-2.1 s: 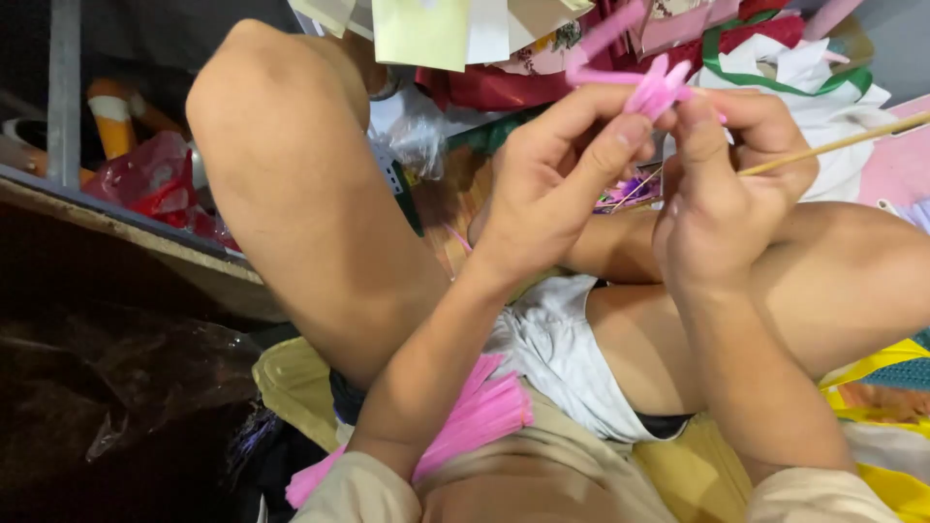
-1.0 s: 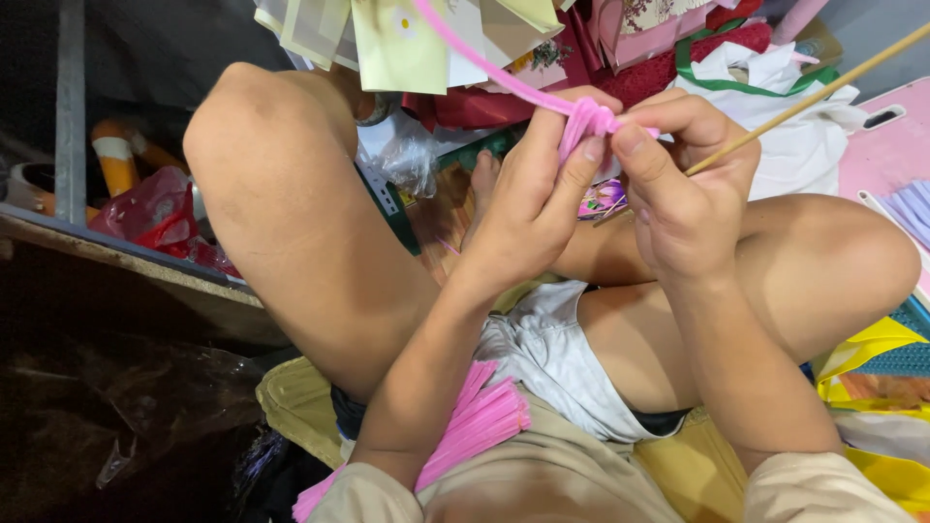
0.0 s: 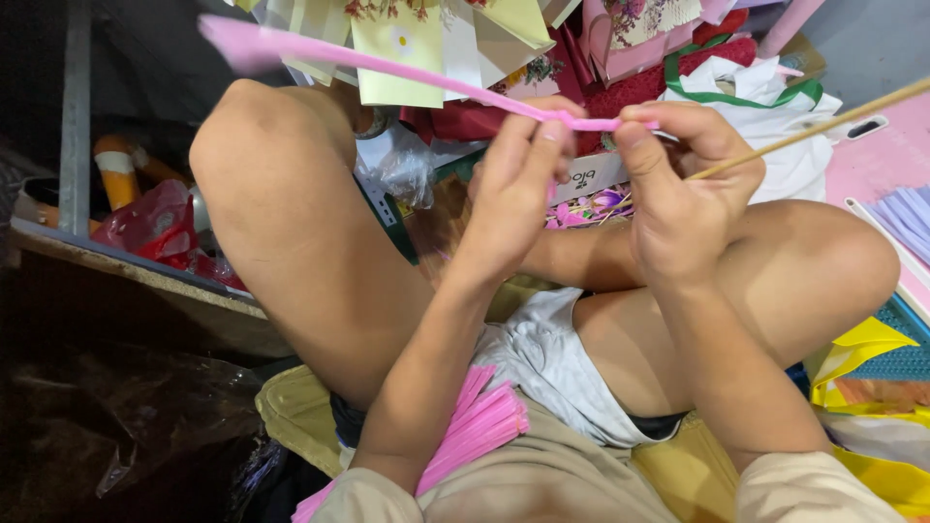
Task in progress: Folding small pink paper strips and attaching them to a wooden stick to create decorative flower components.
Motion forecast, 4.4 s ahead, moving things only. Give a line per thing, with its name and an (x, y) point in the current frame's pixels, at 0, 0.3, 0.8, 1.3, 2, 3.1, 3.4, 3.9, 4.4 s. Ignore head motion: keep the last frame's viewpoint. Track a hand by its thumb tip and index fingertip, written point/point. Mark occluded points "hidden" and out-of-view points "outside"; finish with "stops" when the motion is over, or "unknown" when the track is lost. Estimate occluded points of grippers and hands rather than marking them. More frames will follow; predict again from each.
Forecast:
pink pipe-cleaner flower piece: (559, 122) (536, 149) (549, 146) (589, 207) (587, 203) (573, 142) (576, 137) (594, 168) (608, 140)
thin wooden stick: (785, 142) (801, 142) (863, 173) (840, 147) (830, 144) (649, 275) (733, 389) (637, 267) hidden
left hand: (558, 124)/(582, 117) (524, 117)/(545, 148) (544, 118)/(553, 164) (594, 192)/(563, 217) (594, 189)/(563, 212) (563, 152)/(559, 161) (566, 149)/(547, 165) (589, 181)/(555, 196) (573, 93)/(569, 90)
right hand: (628, 120)/(638, 118) (709, 77)/(727, 72) (847, 82)/(844, 78) (702, 108)/(730, 64) (689, 103)/(713, 96) (643, 150)/(658, 126) (739, 239)/(708, 225) (640, 169)/(609, 150) (611, 84)/(640, 102)

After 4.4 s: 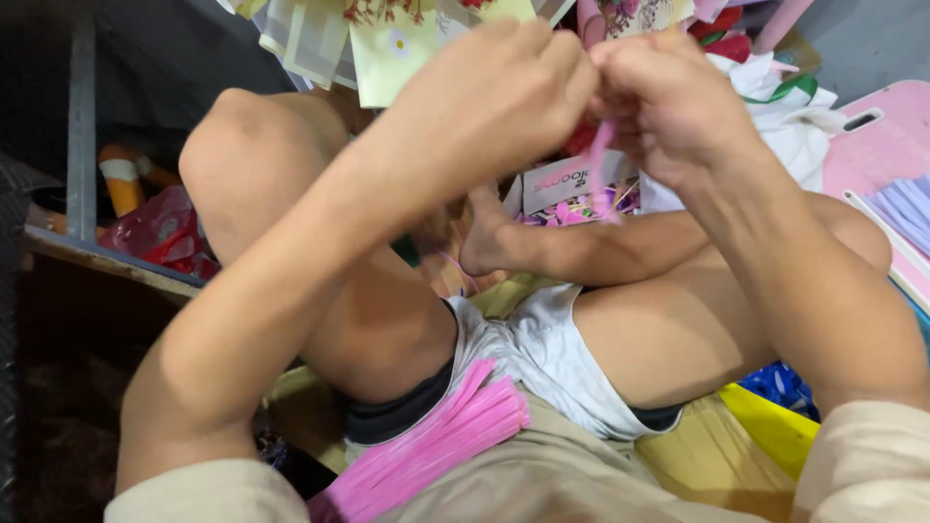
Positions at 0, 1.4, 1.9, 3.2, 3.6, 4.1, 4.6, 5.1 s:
pink pipe-cleaner flower piece: (599, 138) (596, 129) (545, 153) (562, 132) (567, 145) (614, 114) (585, 117) (592, 135)
thin wooden stick: hidden (681, 74) (614, 187) (623, 156) (620, 156) (677, 73) (650, 80) (666, 117)
left hand: (563, 93)/(559, 90) (572, 105)/(582, 109) (562, 169)/(549, 169) (612, 21)/(607, 36) outside/(528, 19) (514, 162)/(488, 142) (574, 124)/(591, 108) (603, 142)/(606, 113)
right hand: (600, 84)/(628, 100) (607, 110)/(620, 137) (617, 118)/(584, 133) (576, 116)/(575, 104) (569, 124)/(583, 136) (621, 77)/(636, 92) (658, 130)/(619, 84) (618, 115)/(626, 112)

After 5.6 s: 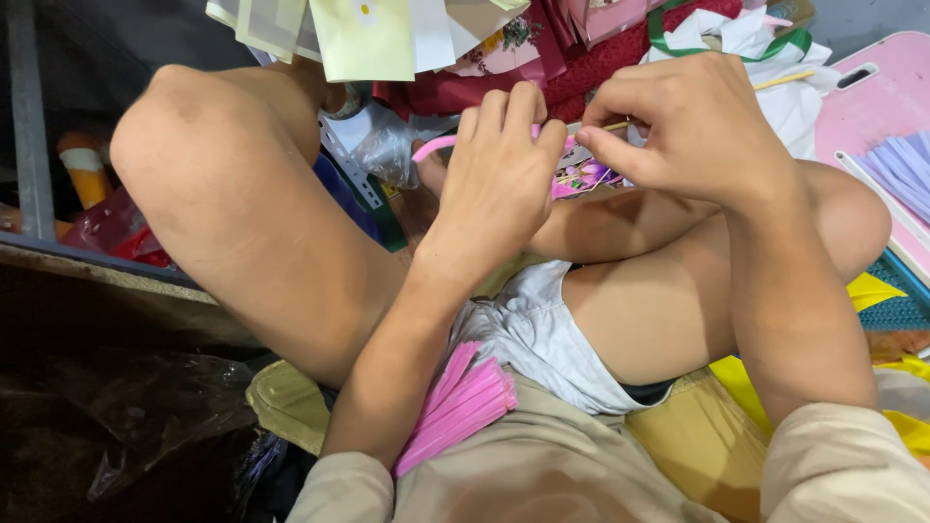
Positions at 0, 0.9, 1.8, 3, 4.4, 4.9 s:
pink pipe-cleaner flower piece: (549, 138) (534, 243) (507, 205) (489, 161) (509, 166) (584, 141)
thin wooden stick: (654, 116) (586, 256) hidden (544, 97) hidden (635, 86)
left hand: (531, 153)/(538, 153) (533, 253)/(501, 264) (503, 209)/(475, 229) (461, 173)/(467, 194) (510, 170)/(479, 188) (562, 151)/(574, 190)
right hand: (590, 127)/(599, 132) (558, 212)/(584, 196) (543, 195)/(574, 201) (543, 170)/(561, 181) (547, 135)/(582, 144) (613, 117)/(623, 104)

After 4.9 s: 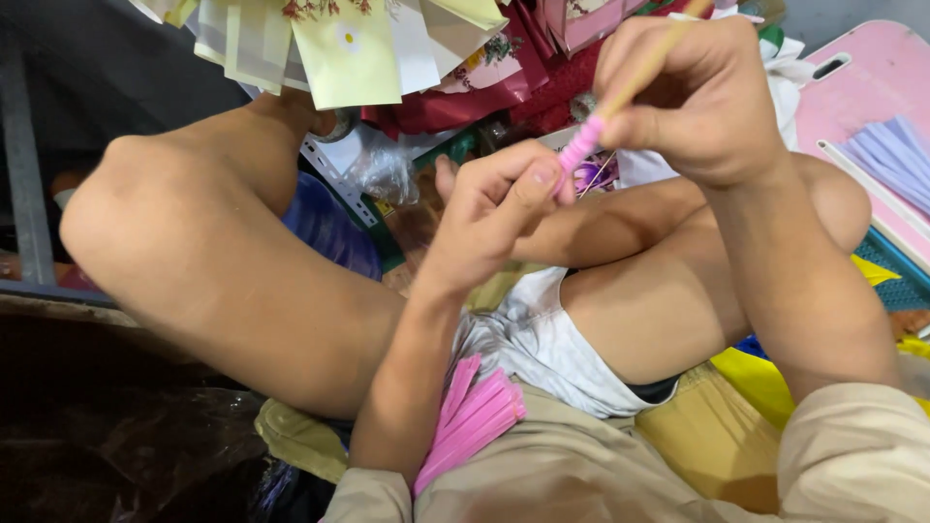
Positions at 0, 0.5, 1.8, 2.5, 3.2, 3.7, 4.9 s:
pink pipe-cleaner flower piece: (573, 154) (569, 205) (507, 139) (513, 139) (522, 144) (515, 129) (511, 137)
thin wooden stick: (618, 99) (615, 114) (453, 90) (479, 136) (499, 179) (468, 178) (465, 171)
left hand: (551, 167)/(566, 202) (583, 219)/(612, 173) (513, 147)/(507, 137) (499, 138)/(493, 118) (528, 169)/(544, 169) (519, 158)/(510, 200) (506, 160)/(492, 203)
right hand: (599, 129)/(607, 115) (584, 175)/(583, 160) (533, 131)/(521, 106) (543, 140)/(547, 137) (553, 116)/(569, 123) (551, 142)/(558, 146) (558, 133)/(562, 140)

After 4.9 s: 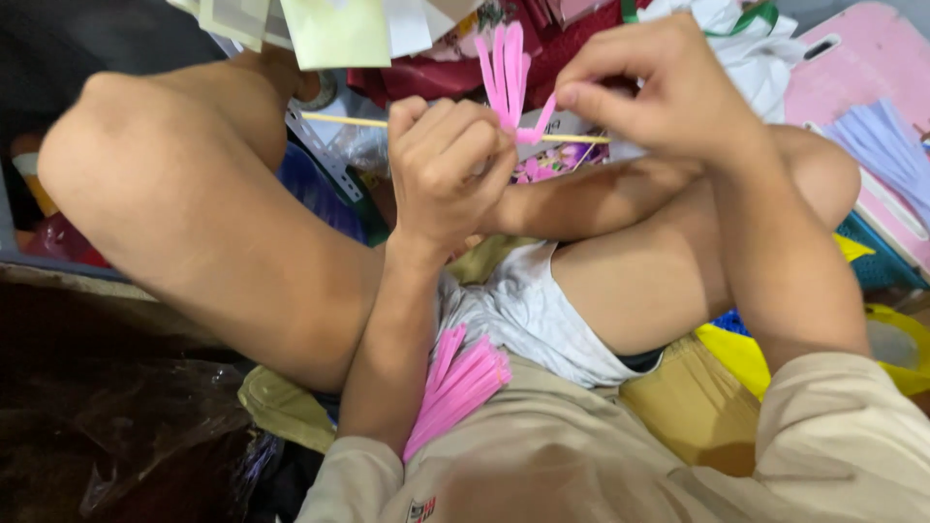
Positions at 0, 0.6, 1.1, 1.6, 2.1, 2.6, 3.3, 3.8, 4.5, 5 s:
pink pipe-cleaner flower piece: (507, 94) (510, 97) (496, 97) (507, 104) (490, 103) (513, 87) (483, 148) (486, 144) (506, 93) (533, 136)
thin wooden stick: (458, 129) (463, 131) (450, 129) (455, 126) (441, 130) (519, 76) (446, 173) (433, 165) (467, 106) (461, 147)
left hand: (501, 119)/(486, 164) (502, 131)/(492, 168) (488, 130)/(476, 162) (493, 136)/(478, 160) (478, 137)/(476, 150) (524, 103)/(496, 120) (484, 162)/(465, 169) (488, 153)/(468, 165) (492, 113)/(487, 96) (512, 120)/(516, 116)
right hand: (556, 92)/(559, 101) (551, 104)/(549, 106) (550, 97)/(557, 105) (539, 117)/(564, 133) (536, 133)/(564, 141) (541, 50)/(531, 86) (506, 124)/(535, 133) (510, 125)/(520, 122) (534, 69)/(547, 92) (524, 101)/(541, 117)

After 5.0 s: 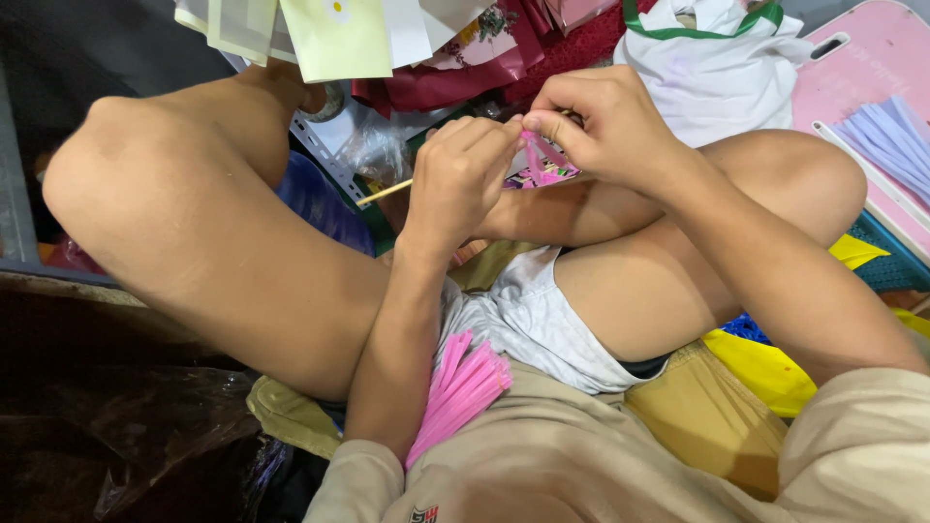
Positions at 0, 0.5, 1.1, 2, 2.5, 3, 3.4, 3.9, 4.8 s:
pink pipe-cleaner flower piece: (535, 148) (509, 107) (504, 118) (488, 107) (522, 116) (506, 95) (510, 123) (460, 84) (474, 81)
thin wooden stick: (465, 160) (467, 128) (465, 123) (451, 114) (488, 135) (476, 118) (475, 140) (447, 124) (450, 133)
left hand: (514, 133)/(518, 129) (484, 103)/(486, 107) (477, 105)/(488, 123) (462, 94)/(467, 121) (510, 113)/(513, 136) (489, 101)/(493, 81) (489, 106)/(494, 129) (444, 85)/(450, 87) (458, 90)/(470, 96)
right hand: (526, 114)/(543, 129) (585, 41)/(584, 53) (545, 74)/(555, 85) (528, 119)/(540, 128) (575, 39)/(582, 60) (564, 47)/(571, 68) (571, 55)/(583, 90) (516, 111)/(518, 105) (534, 85)/(533, 81)

